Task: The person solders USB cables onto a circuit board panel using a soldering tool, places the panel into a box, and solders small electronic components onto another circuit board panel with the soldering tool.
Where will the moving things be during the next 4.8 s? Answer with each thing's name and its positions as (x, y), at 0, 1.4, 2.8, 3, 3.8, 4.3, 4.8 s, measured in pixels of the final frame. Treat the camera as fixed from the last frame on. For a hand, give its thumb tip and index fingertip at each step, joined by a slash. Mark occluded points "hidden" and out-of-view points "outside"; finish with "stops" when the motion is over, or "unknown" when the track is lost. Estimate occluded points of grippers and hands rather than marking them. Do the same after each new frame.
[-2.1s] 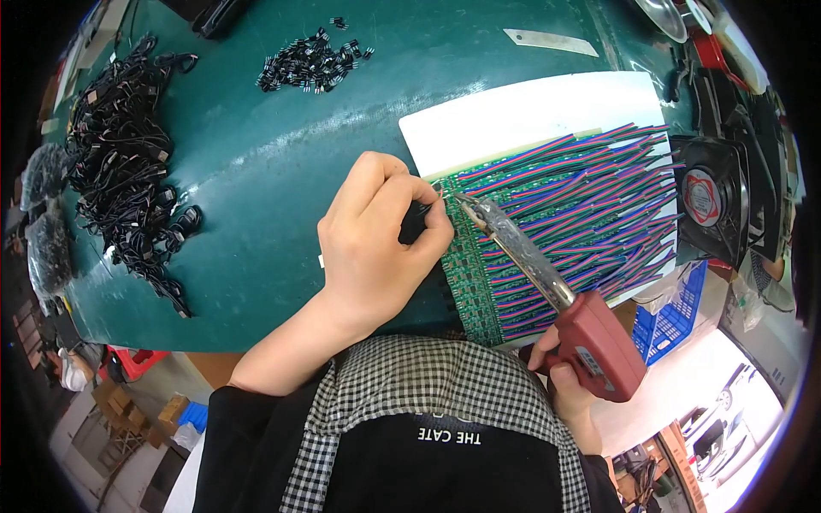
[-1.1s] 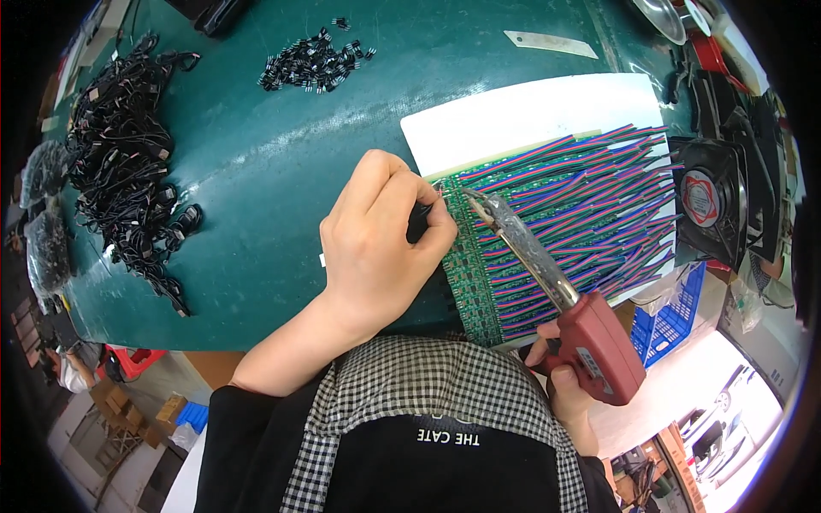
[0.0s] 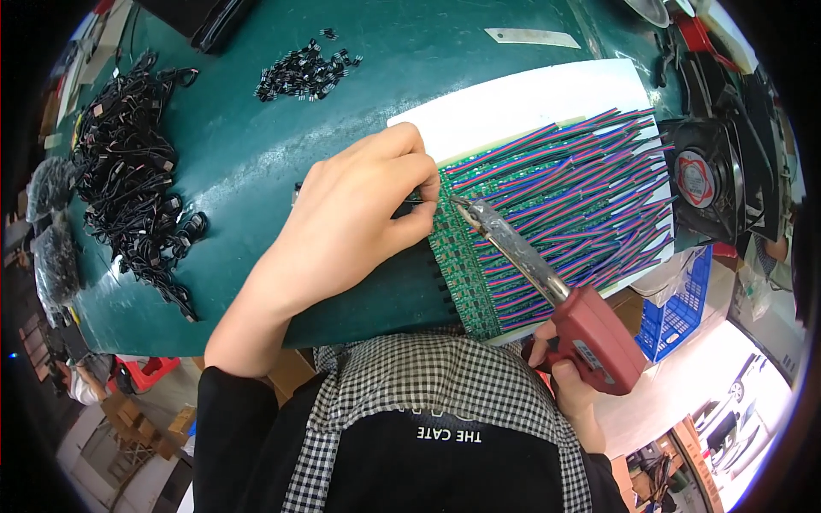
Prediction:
red soldering gun: (577, 314) (620, 291) (587, 285) (610, 305) (621, 299) (616, 293) (655, 305)
black USB cable: (407, 205) (366, 236) stops
black USB cable: hidden hidden (510, 345) (500, 347) (487, 351) (510, 365) (499, 367)
left hand: (421, 201)/(412, 190) (333, 133)/(334, 129) (515, 357)/(533, 338) (515, 357)/(520, 342) (520, 353)/(517, 349) stops
right hand: (557, 370)/(547, 313) (598, 350)/(596, 296) (529, 341)/(576, 270) (533, 343)/(571, 284) (545, 344)/(571, 309) (544, 349)/(569, 307) (565, 344)/(641, 283)

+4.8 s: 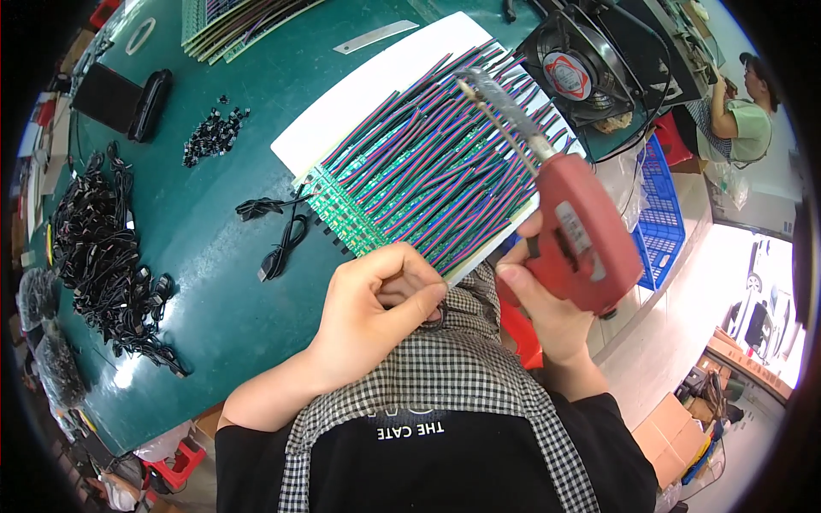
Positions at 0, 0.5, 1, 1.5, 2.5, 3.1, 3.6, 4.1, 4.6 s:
red soldering gun: (568, 195) (518, 202) (534, 205) (513, 242) (505, 252) (511, 251) (507, 264) (507, 264) (529, 225)
black USB cable: (434, 315) (443, 318) (359, 284) (308, 220) (310, 215) (305, 223) (318, 223) (320, 222) (304, 232)
left hand: (443, 292)/(439, 290) (454, 292)/(447, 290) (401, 275)/(397, 271) (325, 207)/(315, 200) (322, 207)/(314, 202) (322, 212)/(315, 203) (326, 217)/(318, 207) (327, 217)/(318, 207) (318, 209)/(313, 202)
right hand: (493, 272)/(544, 183) (468, 284)/(520, 185) (478, 288)/(493, 233) (498, 295)/(490, 248) (482, 318)/(487, 244) (495, 319)/(497, 239) (478, 322)/(483, 266) (484, 322)/(483, 266) (529, 279)/(510, 244)

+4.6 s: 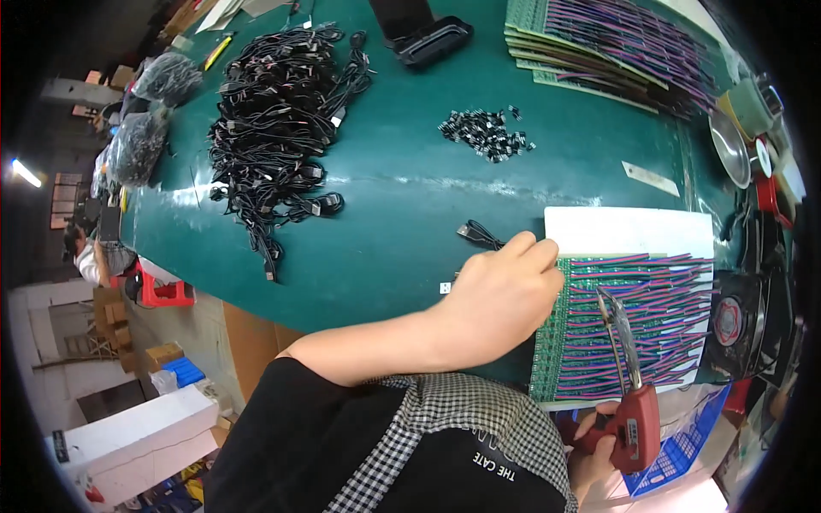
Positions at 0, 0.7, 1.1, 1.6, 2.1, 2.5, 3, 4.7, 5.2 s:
red soldering gun: (634, 404) (643, 404) (642, 414) (635, 413) (637, 395) (652, 399) (609, 413) (608, 416) (589, 415)
black USB cable: (516, 293) (491, 288) stops
black USB cable: (349, 83) (349, 118) (341, 132) (502, 410) (549, 402) (536, 381) (534, 299) (535, 298) (463, 266)
left hand: (536, 284)/(539, 276) (354, 77)/(364, 81) (342, 104)/(352, 100) (561, 397)/(560, 386) (561, 420)/(564, 412) (556, 393)/(558, 387) (537, 293)/(539, 286) stops
right hand: (609, 440)/(610, 403) (615, 442)/(629, 401) (610, 449)/(627, 409) (553, 430)/(599, 397) (565, 417)/(625, 373) (576, 417)/(610, 396) (565, 447)/(603, 397) (574, 457)/(597, 404) (539, 441)/(571, 407)

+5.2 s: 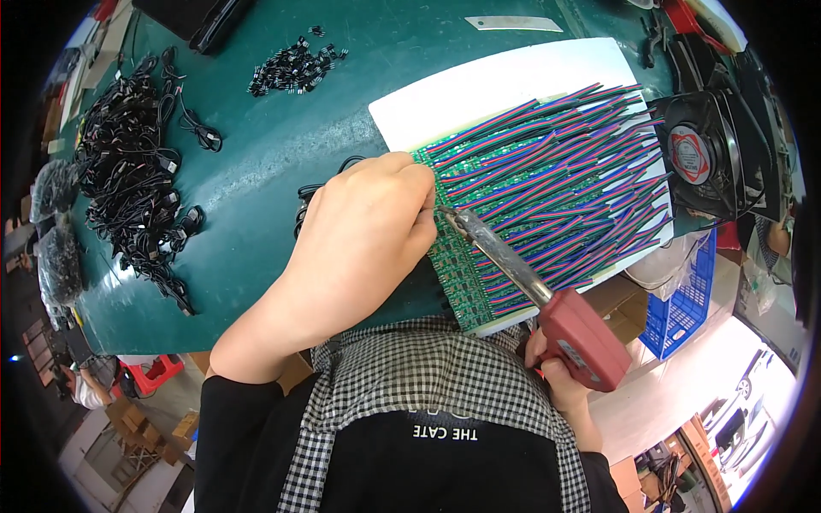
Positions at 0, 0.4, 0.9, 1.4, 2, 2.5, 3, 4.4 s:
red soldering gun: (562, 314) (589, 314) (606, 298) (604, 308) (593, 312) (565, 319) (558, 320) (592, 316)
black USB cable: (201, 131) (201, 131) (212, 134) (286, 236) (412, 245) (409, 232) (415, 233) (406, 233)
left hand: (414, 209)/(411, 201) (419, 209)/(416, 201) (191, 87)/(175, 101) (291, 149)/(291, 139) (425, 238)/(425, 227) (419, 222)/(419, 214) (422, 222)/(416, 219) (436, 226)/(430, 214)
right hand: (515, 363)/(537, 312) (562, 369)/(557, 307) (587, 352)/(585, 299) (575, 363)/(572, 307) (570, 371)/(565, 305) (536, 378)/(548, 301) (517, 363)/(537, 316) (572, 372)/(569, 304)

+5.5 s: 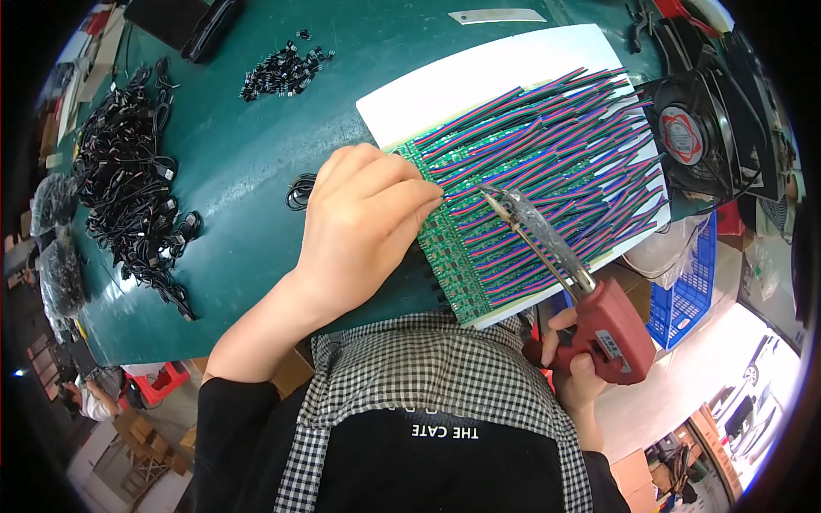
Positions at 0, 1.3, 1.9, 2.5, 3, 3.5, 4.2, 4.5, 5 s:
red soldering gun: (598, 305) (570, 319) (592, 317) (624, 289) (625, 290) (591, 270) (593, 258) (594, 259) (594, 299)
black USB cable: hidden hidden hidden (142, 129) (147, 117) (404, 353) (473, 314) (473, 312) (388, 242)
left hand: (427, 208)/(430, 194) (413, 212)/(409, 205) (415, 212)/(411, 208) (237, 81)/(231, 72) (127, 60)/(128, 54) (498, 312)/(500, 303) (509, 323)/(505, 321) (509, 322)/(506, 318) (410, 223)/(406, 216)
right hand: (585, 367)/(562, 306) (536, 379)/(552, 305) (567, 370)/(558, 310) (613, 341)/(605, 293) (603, 346)/(606, 290) (517, 338)/(549, 287) (532, 321)/(548, 272) (527, 321)/(542, 277) (566, 361)/(561, 306)

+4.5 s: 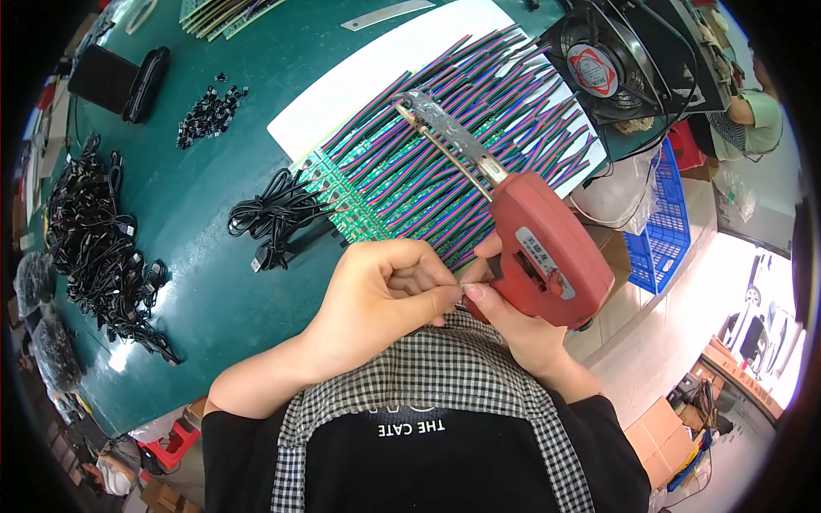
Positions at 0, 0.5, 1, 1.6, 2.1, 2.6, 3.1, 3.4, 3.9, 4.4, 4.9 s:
red soldering gun: (522, 210) (536, 250) (525, 280) (522, 280) (533, 276) (530, 285) (529, 290) (532, 285) (533, 278) (525, 276) (519, 279)
black USB cable: (408, 290) (310, 241) (334, 240) (337, 237) (333, 236) (342, 240) (345, 239) (346, 242) (332, 220) (336, 209) (335, 209)
left hand: (453, 294)/(449, 292) (334, 222)/(327, 216) (351, 227)/(339, 224) (344, 225)/(341, 222) (347, 226)/(339, 224) (352, 233)/(344, 227) (350, 234)/(346, 226) (351, 232)/(345, 227) (329, 221)/(329, 209) (324, 237)/(336, 208) (328, 234)/(341, 211)
right hand: (469, 288)/(474, 242) (522, 319)/(506, 267) (505, 343)/(501, 273) (489, 348)/(498, 273) (523, 336)/(509, 276) (524, 339)/(508, 280) (498, 351)/(505, 292) (524, 337)/(505, 291) (517, 340)/(515, 260) (497, 334)/(501, 278) (492, 340)/(498, 272)

